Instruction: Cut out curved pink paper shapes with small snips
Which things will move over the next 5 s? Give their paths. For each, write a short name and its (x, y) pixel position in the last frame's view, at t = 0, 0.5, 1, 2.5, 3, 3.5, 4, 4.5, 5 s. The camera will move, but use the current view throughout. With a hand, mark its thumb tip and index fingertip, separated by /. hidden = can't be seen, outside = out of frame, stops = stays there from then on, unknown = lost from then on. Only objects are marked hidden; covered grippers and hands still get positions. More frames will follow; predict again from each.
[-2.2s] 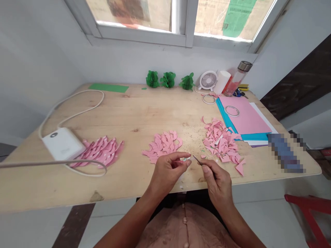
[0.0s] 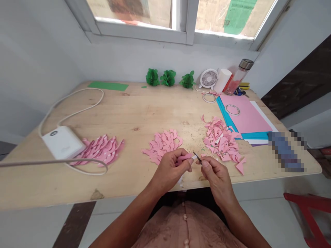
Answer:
thin roll of white tape: (180, 180) (181, 178) (182, 178) (183, 179) (181, 172) (181, 172) (181, 174) stops
left hand: (195, 160)/(191, 167) (195, 160)/(190, 166) (196, 160)/(193, 167) (197, 162)/(192, 168) (191, 155)/(188, 161) (191, 155)/(187, 160) (192, 157)/(188, 161) (192, 157)/(188, 162) (194, 159)/(188, 165)

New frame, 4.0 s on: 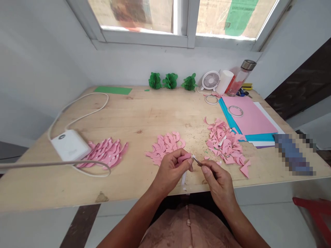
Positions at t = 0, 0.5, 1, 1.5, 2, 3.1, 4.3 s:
small blue-handled snips: (200, 164) (201, 164) (206, 162) (214, 157) (219, 160) (229, 156) (238, 145)
curved pink paper cutout: (184, 158) (184, 159) (186, 160) (190, 157) (199, 159) (206, 156) (219, 139)
thin roll of white tape: (184, 178) (184, 179) (185, 180) (189, 177) (198, 179) (203, 175) (215, 153)
left hand: (195, 160)/(191, 164) (195, 160)/(190, 165) (197, 162)/(191, 168) (200, 159)/(195, 165) (211, 162)/(204, 168) (216, 160)/(210, 165) (221, 145)/(228, 144)
right hand: (203, 167)/(197, 165) (203, 168)/(198, 167) (207, 165)/(202, 166) (216, 162)/(213, 157) (209, 159)/(207, 161) (219, 155)/(219, 158) (228, 143)/(228, 148)

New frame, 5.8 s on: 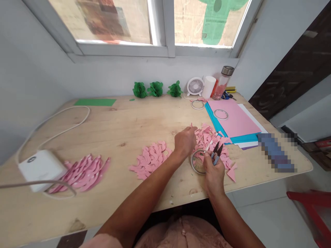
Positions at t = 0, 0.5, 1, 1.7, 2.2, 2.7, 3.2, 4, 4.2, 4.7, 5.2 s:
small blue-handled snips: (216, 154) (218, 154) (198, 160) (197, 163) stops
curved pink paper cutout: (197, 144) (182, 159) (170, 175) (174, 174) (177, 172) stops
thin roll of white tape: (200, 162) (196, 166) (179, 170) (182, 172) (185, 169) stops
left hand: (195, 136)/(200, 131) (185, 153)/(192, 147) (175, 165)/(183, 160) (172, 173)/(178, 166) (175, 175)/(181, 167) (177, 176)/(182, 168) stops
right hand: (206, 152)/(205, 156) (206, 153)/(209, 160) (185, 164)/(188, 165) (184, 168)/(187, 163) (180, 169)/(185, 163) (180, 169)/(186, 162) (182, 169)/(186, 163) (183, 168)/(187, 162) (183, 168)/(187, 162) (184, 168)/(187, 162) (183, 171)/(186, 162)

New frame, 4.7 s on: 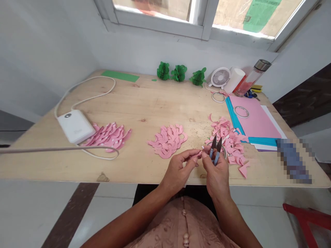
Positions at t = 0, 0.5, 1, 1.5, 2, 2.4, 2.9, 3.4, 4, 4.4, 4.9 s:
small blue-handled snips: (215, 150) (215, 150) (213, 151) (212, 153) (207, 154) (207, 154) (206, 151) (205, 151) (208, 150) (212, 150) (212, 150)
curved pink paper cutout: (197, 156) (195, 155) (195, 155) (194, 153) (191, 152) (190, 153) (192, 155) (190, 155) (193, 156) (193, 160) (188, 146)
left hand: (199, 158)/(203, 152) (197, 158)/(201, 151) (198, 157)/(202, 157) (196, 151)/(194, 155) (197, 152)/(196, 155) (195, 154)/(196, 156) (194, 153)/(193, 156) (192, 153)/(191, 155) (196, 152)/(195, 154) (198, 155)/(197, 153) (193, 147)/(192, 153)
right hand: (203, 152)/(205, 148) (201, 155)/(205, 148) (201, 157)/(202, 147) (202, 156)/(200, 154) (200, 156)/(197, 153) (200, 156)/(196, 156) (198, 156)/(195, 153) (197, 156)/(195, 152) (199, 154)/(197, 152) (200, 152)/(201, 153) (204, 152)/(201, 153)

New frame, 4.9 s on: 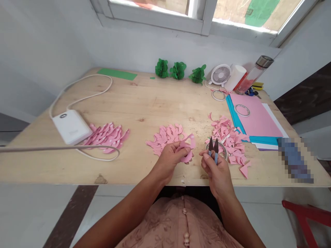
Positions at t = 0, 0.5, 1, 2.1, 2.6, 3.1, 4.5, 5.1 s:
small blue-handled snips: (213, 151) (205, 154) (203, 156) (215, 150) (214, 151) (214, 152) (208, 154) (205, 158)
curved pink paper cutout: (188, 147) (186, 138) (187, 139) (190, 142) (191, 143) (189, 145) (195, 148) (195, 148)
left hand: (193, 148)/(192, 154) (198, 146)/(195, 143) (197, 147)/(190, 145) (200, 152)/(194, 150) (202, 157)/(195, 155) (196, 148)/(195, 147) (200, 156)/(197, 152) (195, 155)/(196, 145)
right hand: (204, 154)/(201, 154) (197, 160)/(194, 163) (195, 161)/(192, 165) (202, 153)/(201, 152) (200, 156)/(197, 154) (201, 156)/(201, 158) (198, 156)/(197, 156) (199, 157)/(196, 155)

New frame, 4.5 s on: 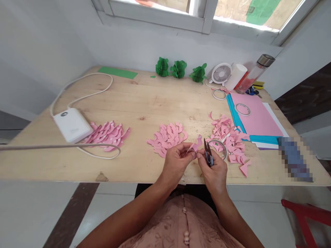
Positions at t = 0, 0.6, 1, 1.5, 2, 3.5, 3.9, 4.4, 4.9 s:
small blue-handled snips: (208, 153) (206, 157) (205, 156) (205, 156) (210, 153) (199, 157) (195, 158) (191, 161) (185, 167)
curved pink paper cutout: (195, 146) (195, 146) (194, 148) (194, 146) (196, 145) (139, 139) (137, 140) (137, 140) (132, 146)
left hand: (200, 154)/(198, 151) (196, 153)/(196, 143) (196, 153)/(194, 140) (196, 152)/(193, 140) (198, 153)/(194, 142) (137, 145)/(139, 147) (131, 145)/(130, 141) (142, 146)/(143, 143) (173, 155)/(177, 155)
right hand: (199, 154)/(197, 155) (199, 155)/(196, 153) (199, 155)/(196, 153) (200, 156)/(195, 152) (199, 154)/(198, 152) (192, 159)/(190, 158) (190, 162)/(190, 155) (189, 163)/(189, 156) (185, 170)/(182, 162)

